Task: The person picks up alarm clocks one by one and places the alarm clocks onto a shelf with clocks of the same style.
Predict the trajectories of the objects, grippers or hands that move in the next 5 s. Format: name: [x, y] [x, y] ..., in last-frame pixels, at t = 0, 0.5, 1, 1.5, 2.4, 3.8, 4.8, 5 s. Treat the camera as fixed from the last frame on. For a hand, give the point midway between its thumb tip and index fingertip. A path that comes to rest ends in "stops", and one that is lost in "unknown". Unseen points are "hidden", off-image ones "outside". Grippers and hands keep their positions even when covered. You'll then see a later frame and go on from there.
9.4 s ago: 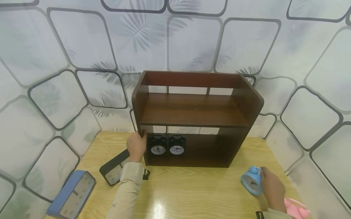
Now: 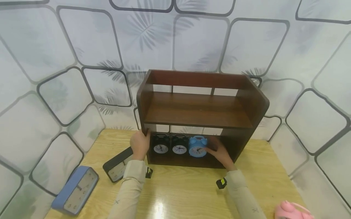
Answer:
pink twin-bell alarm clock: [292, 213] [292, 213] [292, 213] [292, 213] [285, 213] [290, 209] [280, 198] [278, 198]
right hand: [208, 142] [223, 154] [263, 175] [279, 187] [274, 196] [285, 197] [274, 192] [272, 192]

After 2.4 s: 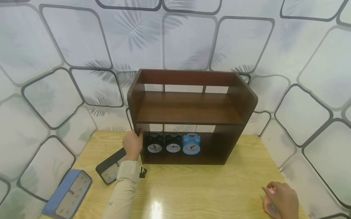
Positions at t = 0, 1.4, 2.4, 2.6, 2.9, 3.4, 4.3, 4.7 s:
pink twin-bell alarm clock: [274, 204] [278, 200] [269, 191] [267, 190] [263, 189] [255, 186] [222, 160] [213, 153]
right hand: [265, 188] [275, 189] [265, 185] [263, 186] [259, 187] [252, 183] [221, 161] [213, 155]

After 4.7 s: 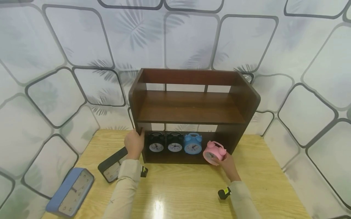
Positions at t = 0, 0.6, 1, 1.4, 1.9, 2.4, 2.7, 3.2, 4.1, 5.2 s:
pink twin-bell alarm clock: [214, 153] [211, 152] [211, 151] [211, 149] [212, 149] [211, 148] [211, 146] stops
left hand: [142, 133] [142, 132] [142, 133] [142, 133] [142, 133] [142, 133] [142, 132] [142, 132] [143, 131] [136, 140]
right hand: [214, 154] [211, 152] [212, 150] [212, 148] [214, 149] [215, 149] [216, 146] [216, 145] [222, 149] [231, 144]

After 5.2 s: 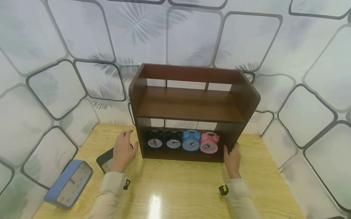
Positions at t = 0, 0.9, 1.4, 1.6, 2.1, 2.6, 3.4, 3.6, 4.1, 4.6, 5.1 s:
black rectangular clock: [110, 160] [118, 157] [119, 158] [118, 158] [118, 159] [117, 158] stops
left hand: [135, 135] [116, 148] [116, 150] [116, 151] [114, 152] [112, 155] [109, 165] [109, 166] [113, 165] stops

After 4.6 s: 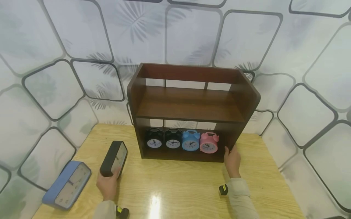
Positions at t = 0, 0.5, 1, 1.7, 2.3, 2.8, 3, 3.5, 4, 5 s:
black rectangular clock: [114, 159] [114, 160] [114, 161] [113, 162] [110, 159] [112, 154] [120, 149] [145, 130] [180, 111] [210, 101]
left hand: [113, 166] [112, 166] [111, 167] [111, 170] [105, 165] [106, 156] [114, 151] [138, 132] [170, 114] [198, 103]

